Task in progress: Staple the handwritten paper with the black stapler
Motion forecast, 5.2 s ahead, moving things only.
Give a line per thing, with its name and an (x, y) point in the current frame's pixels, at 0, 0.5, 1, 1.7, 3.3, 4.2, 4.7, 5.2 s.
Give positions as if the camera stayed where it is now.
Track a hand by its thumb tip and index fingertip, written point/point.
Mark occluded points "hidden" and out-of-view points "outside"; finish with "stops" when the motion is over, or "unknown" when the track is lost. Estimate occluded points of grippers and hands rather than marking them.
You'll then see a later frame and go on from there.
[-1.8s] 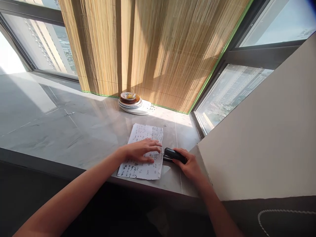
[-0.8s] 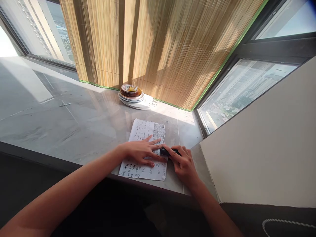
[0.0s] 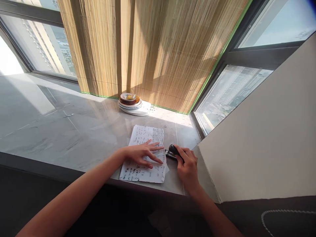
black stapler: (174, 153) (143, 139) (160, 143) (160, 143) (149, 133) (150, 131) (149, 130) (151, 128)
handwritten paper: (145, 155) (145, 155) (156, 157) (140, 155) (148, 159) stops
left hand: (153, 168)/(162, 164) (108, 114)/(107, 127) (108, 115)/(106, 128) (106, 115)/(104, 127) (140, 136)/(142, 130) (140, 131)/(140, 120) (137, 125)/(141, 126) (135, 123)/(137, 122)
right hand: (180, 154)/(174, 145) (146, 141)/(142, 132) (160, 129)/(160, 124) (139, 130)/(139, 122) (162, 132)/(156, 131) (154, 134)/(153, 130) (155, 136)/(148, 134) (156, 132)/(155, 130)

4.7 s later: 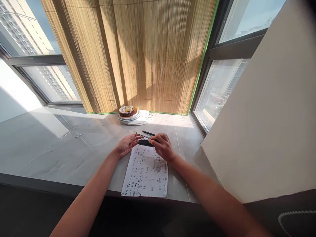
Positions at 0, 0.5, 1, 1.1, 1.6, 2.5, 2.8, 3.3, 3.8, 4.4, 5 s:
small strip of staples: hidden hidden hidden (138, 145) (160, 131) (163, 132) hidden hidden hidden (163, 131) (163, 131)
left hand: (136, 135)/(140, 135) (134, 134)/(136, 132) (138, 144)/(139, 145) (139, 147)/(138, 149) (127, 132)/(132, 136) (132, 136)/(135, 132) (131, 136)/(131, 137) (126, 137)/(130, 133) (128, 136)/(131, 136) (135, 135)/(135, 136) (140, 143)/(140, 140)
right hand: (154, 143)/(147, 142) (154, 139)/(153, 137) (146, 145)/(147, 138) (143, 150)/(141, 145) (161, 133)/(159, 135) (169, 135)/(164, 133) (164, 133)/(160, 134) (160, 132)/(157, 136) (158, 134)/(156, 138) (150, 146)/(149, 139) (151, 147)/(149, 141)

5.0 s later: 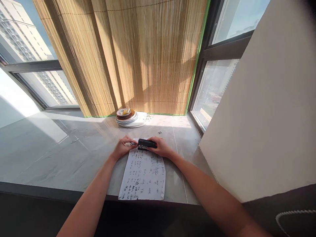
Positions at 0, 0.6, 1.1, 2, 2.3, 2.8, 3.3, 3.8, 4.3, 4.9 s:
black stapler: (147, 144) (147, 144) (153, 140) (142, 151) (144, 152) (144, 152) (144, 152) (144, 152) (149, 144) (149, 144)
handwritten paper: (144, 169) (144, 169) (144, 169) (144, 169) (144, 169) (143, 172) (132, 178) (151, 171) (155, 171) (155, 171)
left hand: (137, 146)/(137, 143) (137, 146)/(137, 143) (136, 145)/(138, 143) (126, 135)/(125, 135) (119, 134)/(117, 134) (104, 137)/(103, 138) (104, 137)/(102, 138) (116, 137)/(115, 135) (136, 147)/(140, 144) (137, 147)/(137, 147)
right hand: (148, 149)/(146, 143) (148, 149)/(146, 143) (154, 140)/(152, 136) (143, 155)/(141, 149) (151, 139)/(150, 140) (149, 140)/(148, 135) (132, 148)/(126, 147) (151, 144)/(147, 143) (150, 148)/(149, 143) (152, 143)/(150, 140)

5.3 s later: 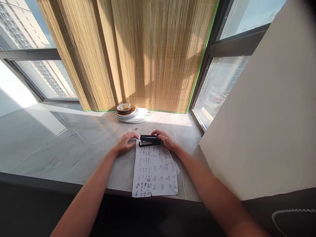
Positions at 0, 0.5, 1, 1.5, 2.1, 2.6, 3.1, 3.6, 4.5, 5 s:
black stapler: (150, 140) (149, 140) (146, 135) (144, 138) (150, 139) (150, 139) (152, 139) (152, 139) (152, 139) (150, 141)
small strip of staples: hidden hidden hidden hidden hidden (134, 140) (135, 144) (147, 137) (162, 129) (161, 128)
left hand: (136, 144)/(139, 140) (130, 143)/(137, 138) (130, 132)/(135, 129) (133, 135)/(137, 134) (130, 131)/(131, 130) (135, 141)/(134, 136) (133, 143)/(134, 138) (133, 144)/(134, 139) (129, 131)/(130, 132) (132, 136)/(138, 132)
right hand: (159, 137)/(152, 137) (155, 137)/(150, 136) (149, 141)/(144, 138) (149, 143)/(141, 143) (150, 142)/(150, 137) (142, 153)/(134, 143) (141, 156)/(133, 149) (140, 156)/(132, 147) (161, 132)/(159, 131) (148, 144)/(147, 139)

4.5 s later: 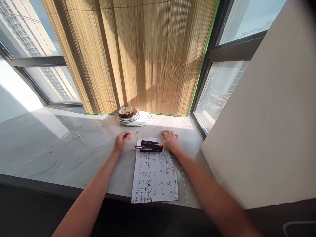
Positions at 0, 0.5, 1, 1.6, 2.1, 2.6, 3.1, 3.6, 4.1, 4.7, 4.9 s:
black stapler: (151, 146) (150, 145) (151, 145) (152, 144) (152, 144) (152, 144) (154, 143) (154, 139) (189, 166) (176, 165) (175, 166)
small strip of staples: (137, 132) (136, 134) (135, 136) (138, 140) hidden hidden hidden hidden hidden hidden hidden
left hand: (131, 134)/(131, 135) (134, 139)/(139, 135) (134, 135)/(136, 137) (138, 140)/(138, 137) (141, 146)/(141, 142) (141, 146)/(141, 145) (141, 145)/(140, 141) (142, 143)/(142, 142) (157, 177)/(168, 172) (155, 178)/(172, 176) (156, 178)/(173, 175)
right hand: (163, 136)/(161, 134) (150, 147)/(148, 142) (150, 149)/(148, 143) (151, 148)/(149, 143) (151, 148)/(149, 143) (151, 148)/(149, 143) (152, 146)/(150, 141) (155, 142)/(154, 136) (190, 168)/(188, 159) (183, 169)/(173, 159) (183, 170)/(171, 160)

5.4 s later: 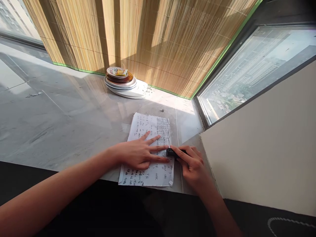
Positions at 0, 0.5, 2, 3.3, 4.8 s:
black stapler: (174, 153) (180, 154) (128, 131) (144, 125) (148, 125)
handwritten paper: (149, 150) (149, 150) (127, 147) (150, 159) (150, 159)
left hand: (150, 162)/(171, 163) (149, 162)/(169, 162) (89, 99)/(88, 113) (129, 110)/(132, 105) (134, 113)/(137, 114)
right hand: (183, 157)/(171, 146) (187, 158)/(179, 145) (121, 110)/(123, 101) (144, 129)/(140, 115) (152, 123)/(147, 124)

